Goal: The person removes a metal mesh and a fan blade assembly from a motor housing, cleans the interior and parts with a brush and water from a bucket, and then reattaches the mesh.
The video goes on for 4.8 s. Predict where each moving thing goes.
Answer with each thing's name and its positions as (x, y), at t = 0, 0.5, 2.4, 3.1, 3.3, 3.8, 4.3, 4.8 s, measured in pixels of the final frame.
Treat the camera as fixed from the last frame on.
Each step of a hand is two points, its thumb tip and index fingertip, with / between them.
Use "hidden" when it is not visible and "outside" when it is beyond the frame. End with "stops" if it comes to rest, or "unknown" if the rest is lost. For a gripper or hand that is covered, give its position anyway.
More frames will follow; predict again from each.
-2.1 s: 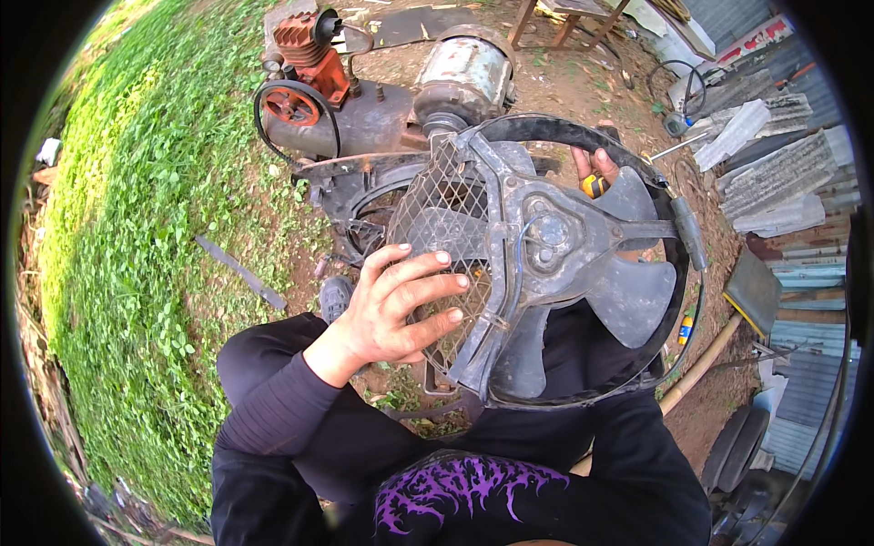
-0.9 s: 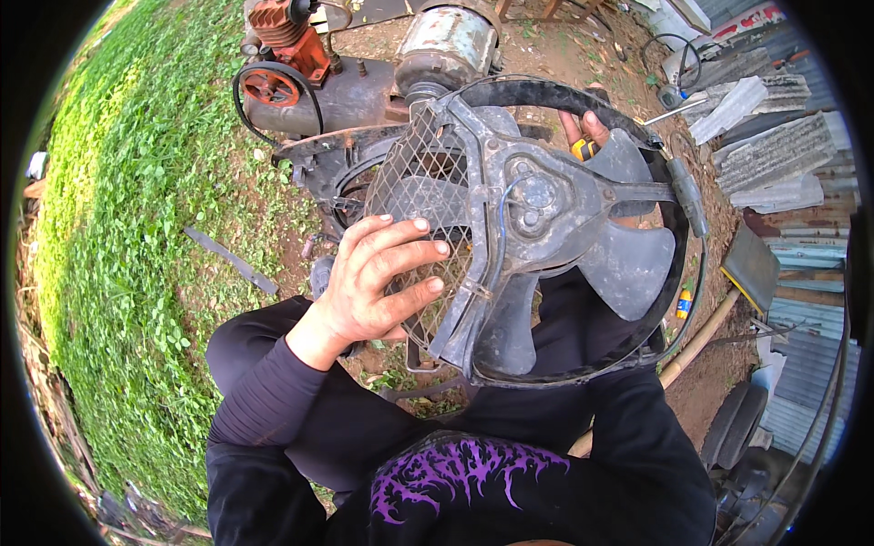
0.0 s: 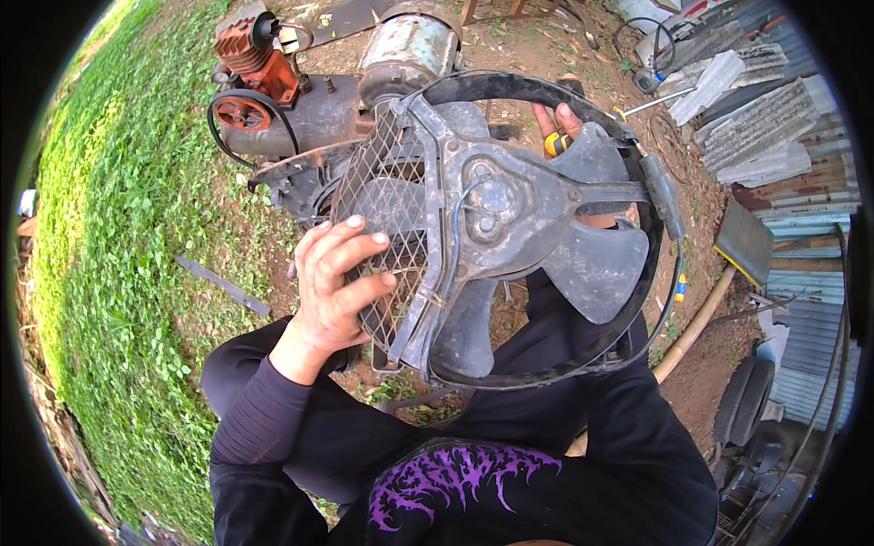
small round fan assembly with wire mesh: (498, 222) (490, 210) (399, 273) (410, 286) (409, 284) (418, 275) stops
yellow and black screwdriver: (574, 136) (575, 129) (429, 215) (497, 272) (470, 343) (454, 326) (454, 325) (457, 319)
left hand: (395, 298)/(389, 277) (381, 260)/(376, 200) (350, 296)/(350, 310) (414, 226)/(414, 193) (401, 243)/(408, 218) (398, 243)/(392, 225) (400, 240)/(395, 227) (399, 241)/(394, 232)
right hand: (559, 103)/(571, 88) (559, 98)/(576, 96) (426, 251)/(437, 232) (467, 285)/(476, 290) (464, 319)/(460, 329) (457, 335)/(458, 320) (457, 331)/(456, 316) (458, 327)/(458, 314)

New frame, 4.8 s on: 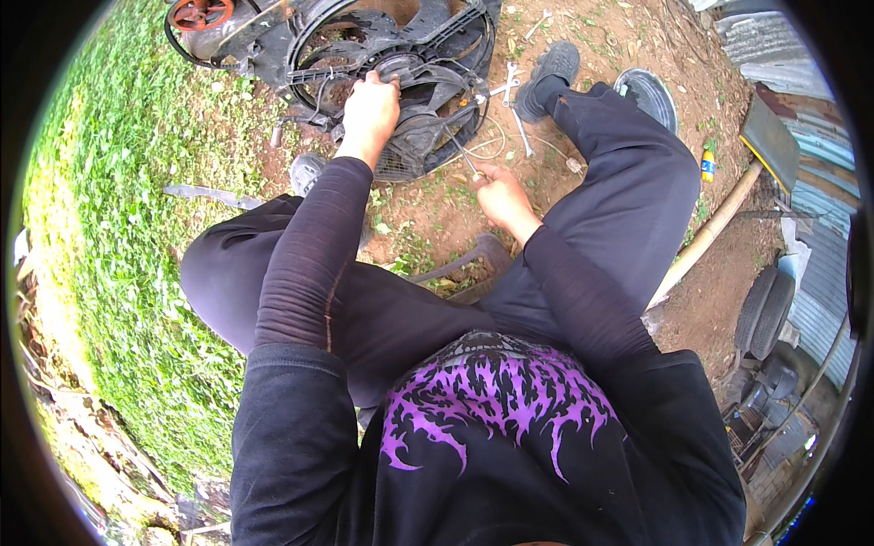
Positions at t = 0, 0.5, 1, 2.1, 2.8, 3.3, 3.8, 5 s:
yellow and black screwdriver: (474, 171) (475, 162) (478, 169) (485, 161) (489, 161) (481, 166) (487, 159) (474, 179)
right hand: (476, 178)/(475, 166) (485, 181)/(482, 158) (475, 172)/(477, 191) (491, 166)/(483, 166) (497, 175)/(495, 160) (485, 173)/(482, 171) (496, 174)/(495, 169) (485, 188)/(485, 188)

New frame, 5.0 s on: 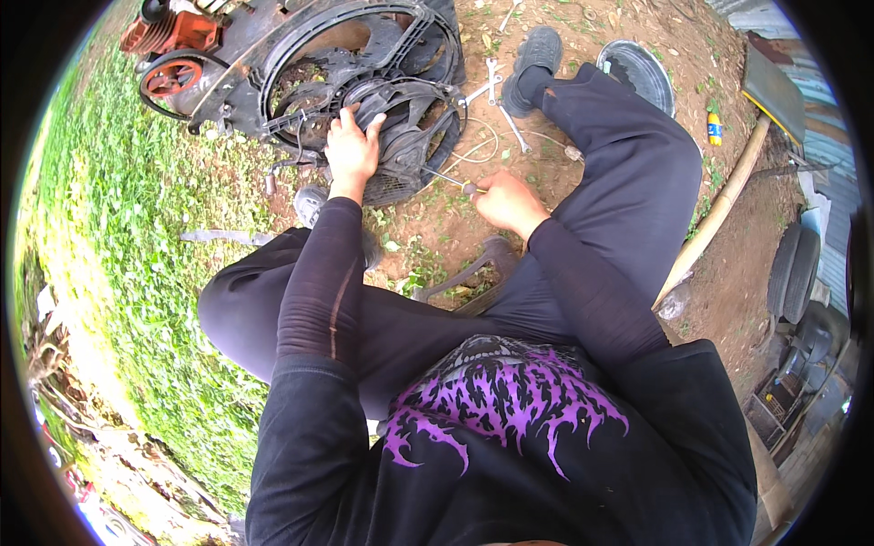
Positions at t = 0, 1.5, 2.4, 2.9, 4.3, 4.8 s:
yellow and black screwdriver: (467, 188) (447, 193) (448, 191) (432, 214) (433, 205) (437, 198)
right hand: (478, 196)/(480, 195) (453, 200)/(460, 206) (454, 195)/(455, 204) (432, 220)/(440, 226) (434, 207)/(434, 221) (439, 205)/(445, 213)

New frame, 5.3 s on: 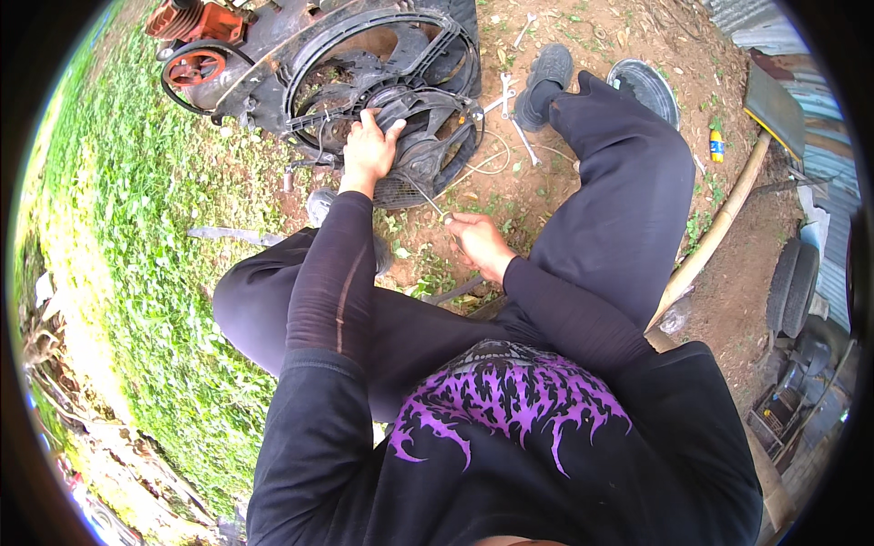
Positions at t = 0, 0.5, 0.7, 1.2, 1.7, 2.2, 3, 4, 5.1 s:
small round fan assembly with wire mesh: (421, 143) (422, 143) (421, 144) (419, 143) (427, 143) (387, 138) (169, 325) (250, 280) hidden
yellow and black screwdriver: (445, 217) (451, 208) (453, 212) (469, 220) (480, 197) (554, 158) (528, 129) (500, 114) (581, 51)
left hand: (403, 123)/(373, 111) (402, 123)/(373, 112) (401, 123)/(372, 112) (403, 122)/(373, 109) (419, 133)/(384, 118) (372, 153)/(348, 137) (164, 338)/(155, 343) (227, 259)/(214, 266) (320, 61)/(287, 18)
right hand: (447, 222)/(443, 223) (459, 224)/(457, 207) (457, 220)/(457, 206) (474, 237)/(478, 237) (490, 206)/(496, 204) (577, 149)/(550, 142) (542, 126)/(521, 118) (525, 117)/(511, 111) (597, 69)/(573, 57)

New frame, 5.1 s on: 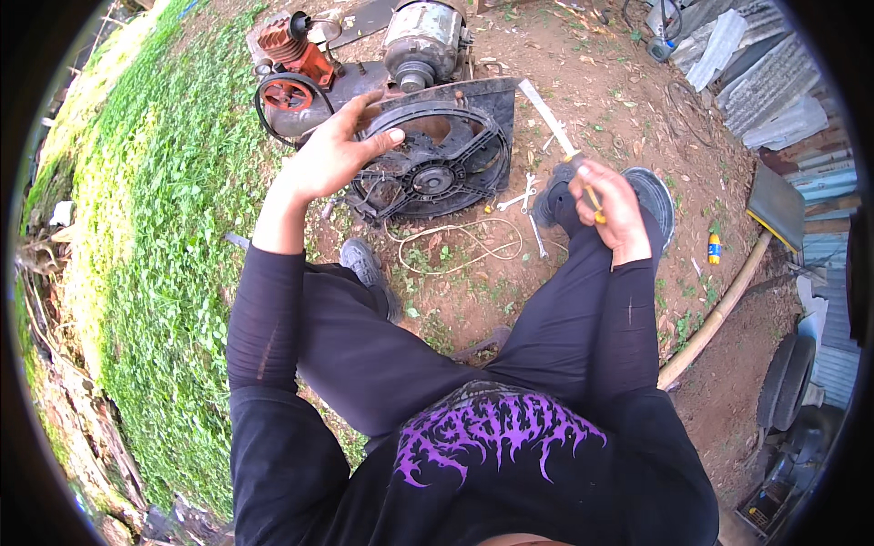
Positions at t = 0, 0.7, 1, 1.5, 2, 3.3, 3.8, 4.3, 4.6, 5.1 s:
yellow and black screwdriver: (574, 156) (582, 206) (534, 181) stops
small brown scrubbing sheet: hidden hidden hidden hidden hidden (576, 206) (588, 195) (572, 230) (561, 236) (572, 207)
left hand: (396, 134)/(377, 92) (333, 180)/(327, 161) (315, 190)/(310, 170) (336, 184)/(334, 160) (342, 195)/(340, 168) (361, 183)/(354, 162) (377, 191)/(371, 165) (368, 202)/(357, 173) (363, 204)/(352, 176) (373, 197)/(362, 169)
right hand: (587, 171)/(573, 161) (598, 234)/(593, 237) (569, 201)/(585, 196) (580, 219)/(580, 218) (574, 200)/(569, 208) (585, 207)/(585, 207) (598, 197)/(602, 201) (586, 211)/(589, 200) (554, 211)/(573, 210) (577, 204)/(576, 207)

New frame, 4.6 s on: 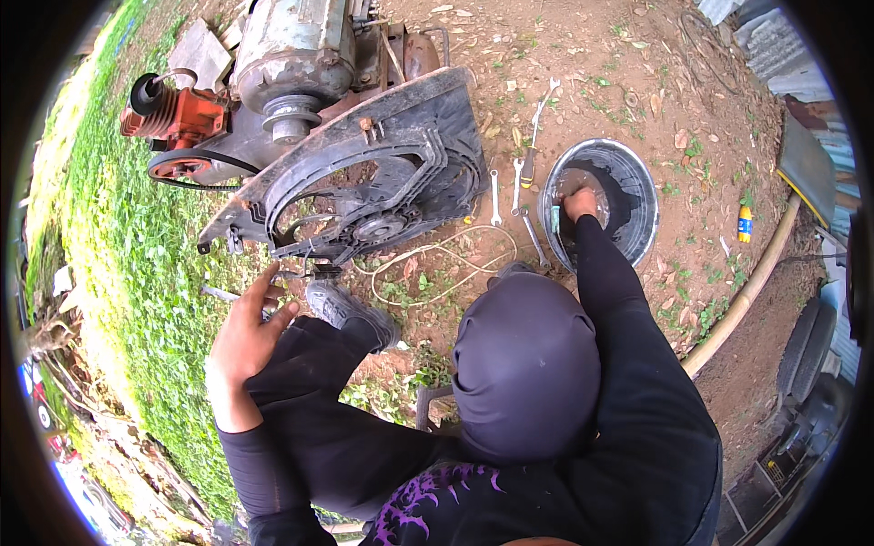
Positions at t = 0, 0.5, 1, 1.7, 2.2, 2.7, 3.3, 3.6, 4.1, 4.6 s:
large black fan shroud panel: (358, 180) (358, 180) (358, 180) (365, 179) (357, 210) (357, 214) (357, 218) (365, 213) (378, 209) (362, 218)
small brown scrubbing sheet: (568, 225) (580, 193) (537, 162) (396, 90) (330, 205) (343, 197) (352, 188) (332, 210) (316, 223) (322, 209)
left hand: (293, 308)/(274, 264) (300, 302)/(280, 256) (299, 310)/(277, 270) (264, 199)/(266, 155) (269, 246)/(267, 187) (269, 258)/(273, 200) (268, 260)/(275, 203) (281, 258)/(281, 195) (289, 252)/(293, 193) (259, 261)/(280, 205)
right hand: (558, 195)/(581, 189) (585, 190)/(585, 192) (562, 216)/(566, 216) (403, 119)/(398, 79) (350, 219)/(325, 191) (362, 214)/(338, 205) (367, 195)/(350, 187) (342, 215)/(325, 203) (326, 226)/(307, 216) (334, 208)/(318, 201)

